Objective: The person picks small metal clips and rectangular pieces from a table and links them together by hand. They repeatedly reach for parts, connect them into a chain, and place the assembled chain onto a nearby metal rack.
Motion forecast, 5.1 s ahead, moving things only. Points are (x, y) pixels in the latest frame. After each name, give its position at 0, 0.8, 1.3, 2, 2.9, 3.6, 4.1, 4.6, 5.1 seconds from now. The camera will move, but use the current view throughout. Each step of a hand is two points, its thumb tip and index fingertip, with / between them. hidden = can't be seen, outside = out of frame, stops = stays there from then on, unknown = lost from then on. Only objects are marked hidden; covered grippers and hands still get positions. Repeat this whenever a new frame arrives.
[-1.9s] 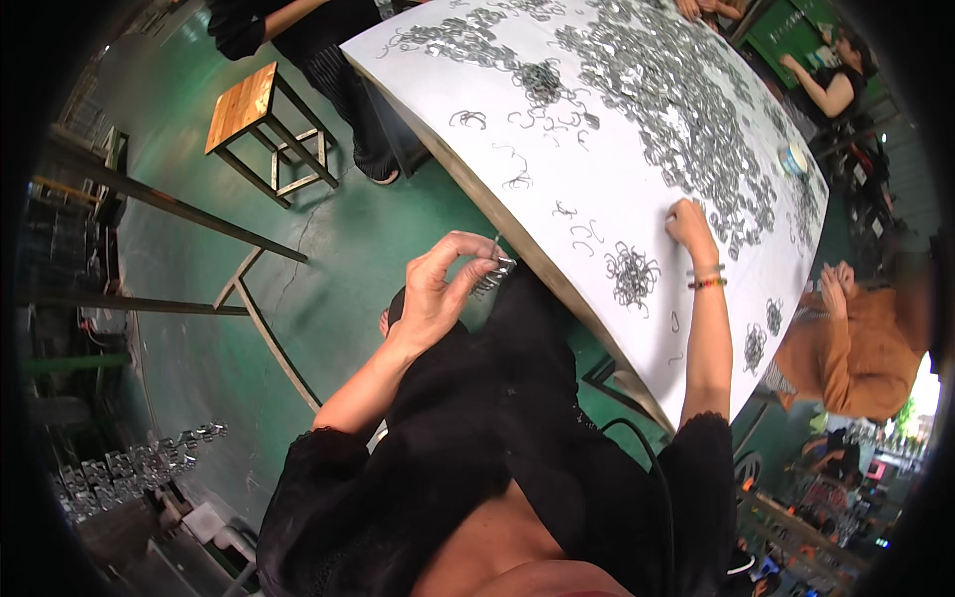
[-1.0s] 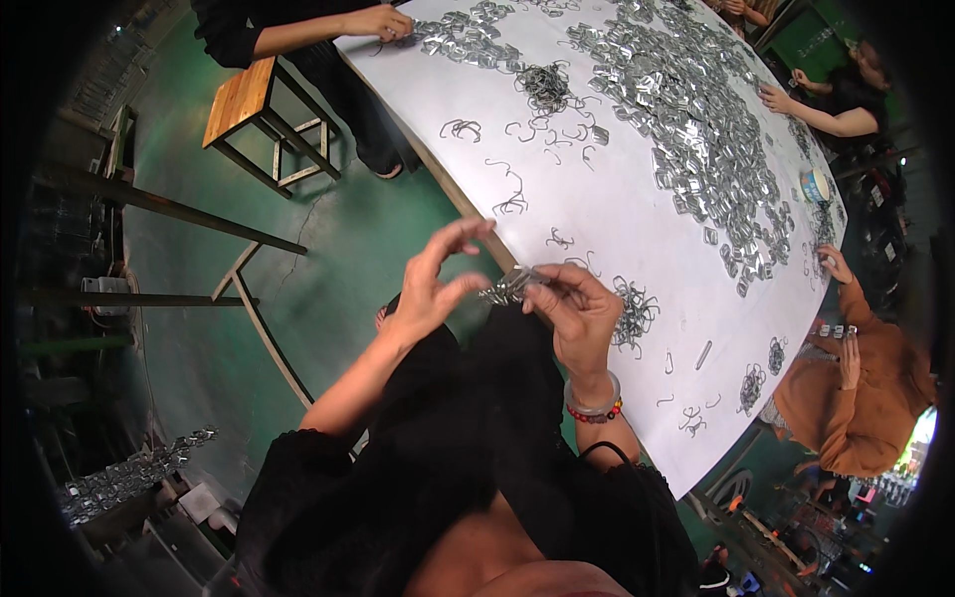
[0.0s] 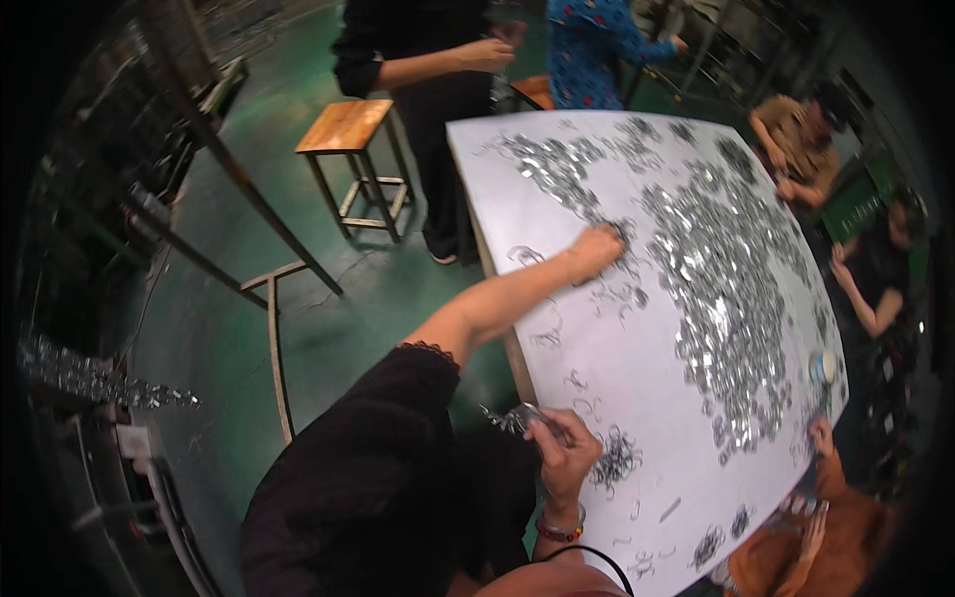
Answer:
long chain of metal buckles and hooks: (510, 419) (503, 409) (522, 412) (522, 419) (527, 420) (508, 410) (514, 411) (518, 399) (505, 405)
rectangular metal buckle: hidden hidden hidden hidden hidden hidden hidden (677, 357) (590, 372)
left hand: (607, 255)/(611, 248) (595, 295)/(596, 290) (521, 400)/(525, 393) (518, 408)/(522, 405) (531, 392)/(542, 369) (598, 247)/(597, 238) (530, 387)/(534, 373) (514, 380)/(515, 379) (507, 391)/(510, 388)
right hand: (532, 421)/(538, 409) (528, 408)/(534, 397) (530, 410)/(538, 398) (695, 354)/(704, 350) (554, 419)/(564, 404) (536, 407)/(541, 393) (548, 397)/(559, 380) (666, 368)/(672, 355) (604, 379)/(607, 362)

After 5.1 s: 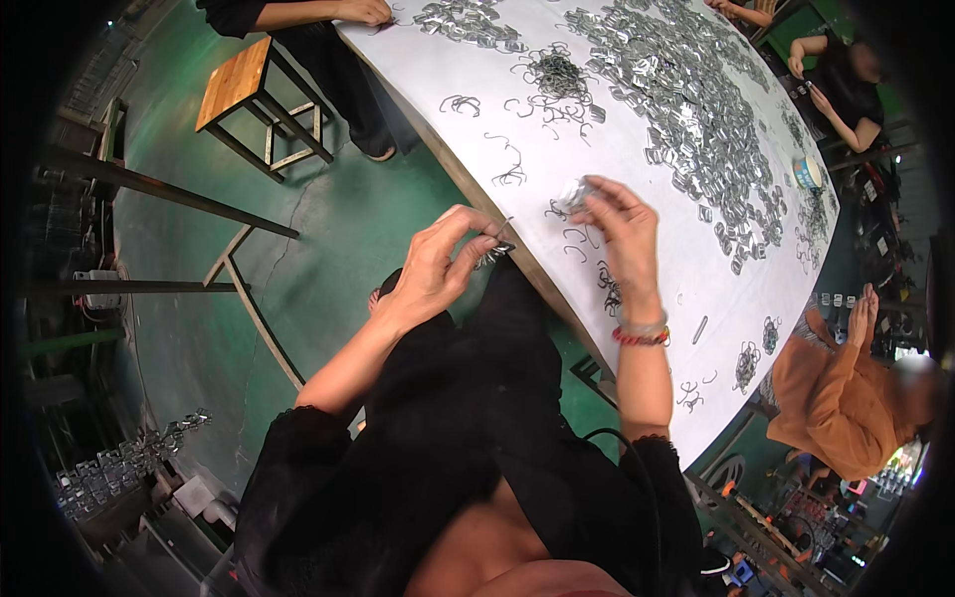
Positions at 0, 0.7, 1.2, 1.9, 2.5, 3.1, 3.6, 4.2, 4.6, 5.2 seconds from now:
long chain of metal buckles and hooks: (494, 254) (512, 248) (518, 247) (497, 268) (492, 247) (476, 230) (493, 223) (511, 254) (523, 257) (495, 267)
left hand: (490, 238)/(493, 234) (500, 168)/(501, 150) (550, 88)/(547, 81) (504, 222)/(501, 212) (480, 219)/(483, 214) (498, 171)/(499, 159) (483, 225)/(482, 212) (538, 95)/(541, 91) (553, 72)/(550, 71) (522, 174)/(524, 175)
right hand: (593, 199)/(590, 180) (525, 247)/(528, 233) (526, 256)/(527, 242) (521, 251)/(527, 231) (668, 163)/(666, 152) (663, 160)/(671, 145) (517, 212)/(521, 185) (520, 262)/(516, 242) (528, 265)/(526, 246) (528, 239)/(537, 217)

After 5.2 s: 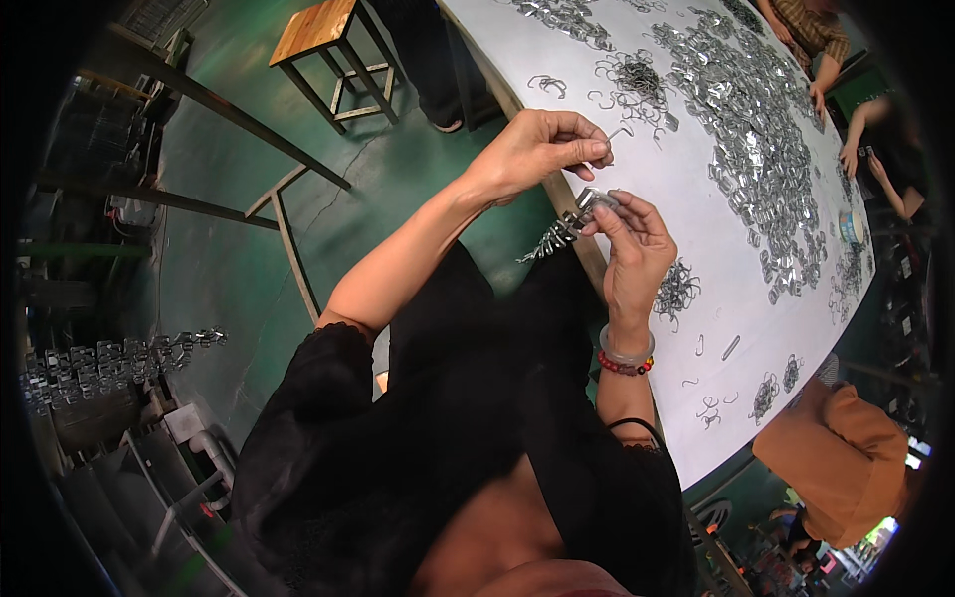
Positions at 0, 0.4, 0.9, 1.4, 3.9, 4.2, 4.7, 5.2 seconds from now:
long chain of metal buckles and hooks: (564, 230) (564, 225) (397, 277) (159, 376) hidden hidden hidden hidden
short chain of metal buckles and hooks: hidden hidden hidden hidden (731, 315) (746, 355) (689, 252) (663, 245)
left hand: (607, 146)/(606, 151) (583, 181)/(585, 175) unknown
right hand: (600, 209)/(611, 191) (591, 200)/(602, 182) (744, 196)/(753, 181) (748, 131)/(745, 126) (734, 319)/(740, 311) (753, 360)/(759, 358) (692, 261)/(697, 254) (660, 249)/(669, 240)

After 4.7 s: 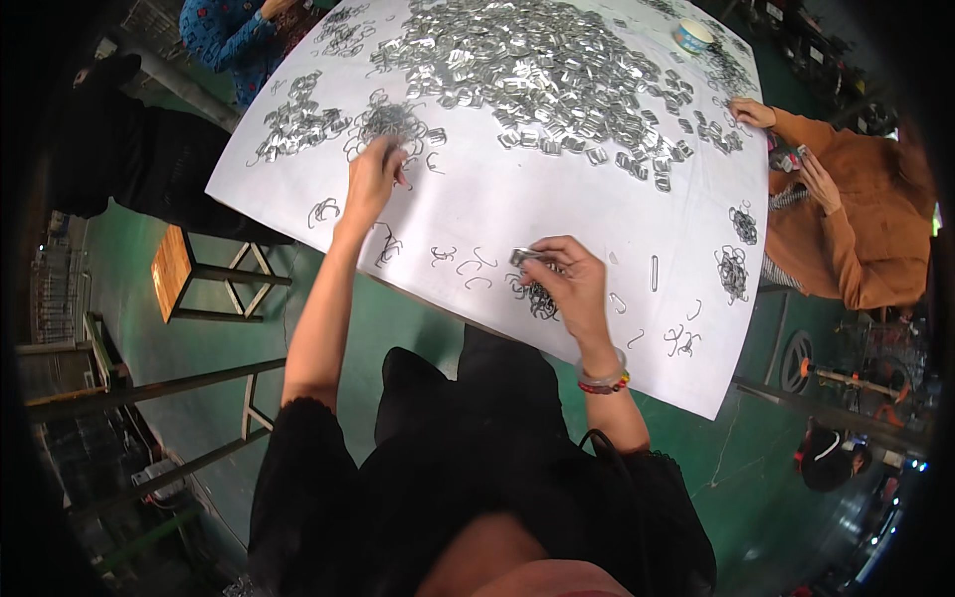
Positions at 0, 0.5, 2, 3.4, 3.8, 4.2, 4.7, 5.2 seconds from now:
short chain of metal buckles and hooks: (525, 257) (481, 289) (515, 239) (443, 286) (388, 313) (372, 338) (383, 321) (403, 345)
rectangular metal buckle: hidden hidden hidden hidden (560, 147) (507, 169) (381, 312) hidden
left hand: (403, 155)/(404, 147) (469, 284)/(465, 277) (440, 220)/(437, 202) (431, 290)/(420, 279) (379, 315)/(373, 313) (367, 342)/(361, 339) (381, 336)/(372, 328) (376, 160)/(372, 158)
right hand: (533, 263)/(536, 250) (482, 295)/(484, 278) (526, 245)/(526, 223) (443, 289)/(442, 265) (555, 148)/(555, 143) (512, 170)/(504, 155) (386, 317)/(381, 299) (416, 346)/(410, 334)

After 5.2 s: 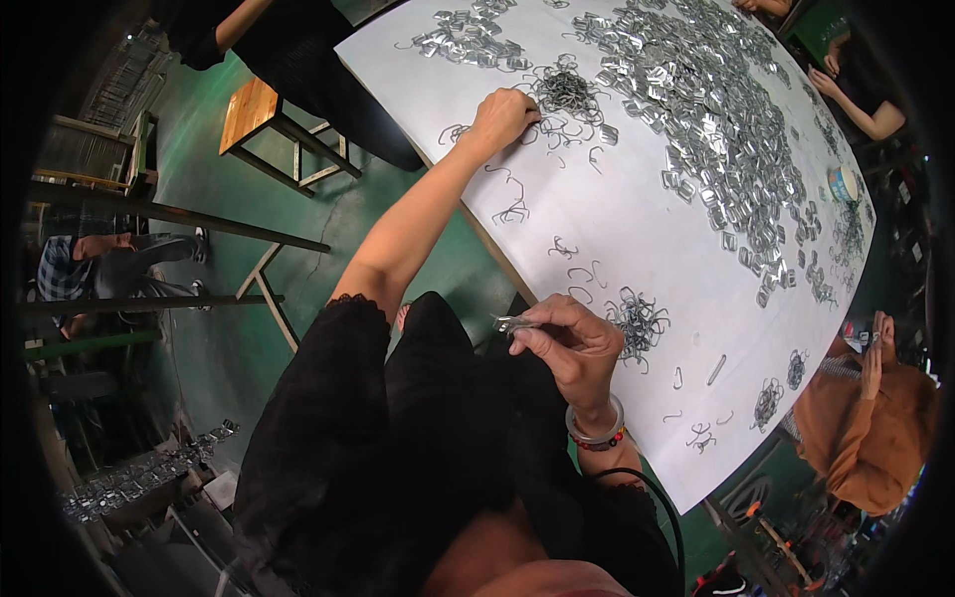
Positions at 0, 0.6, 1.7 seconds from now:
short chain of metal buckles and hooks: (512, 324) (476, 378) (507, 333)
left hand: (535, 116)/(531, 112) (533, 124)/(530, 111) (554, 128)/(553, 120)
right hand: (523, 330)/(528, 318) (500, 375)/(499, 364) (520, 337)/(522, 325)

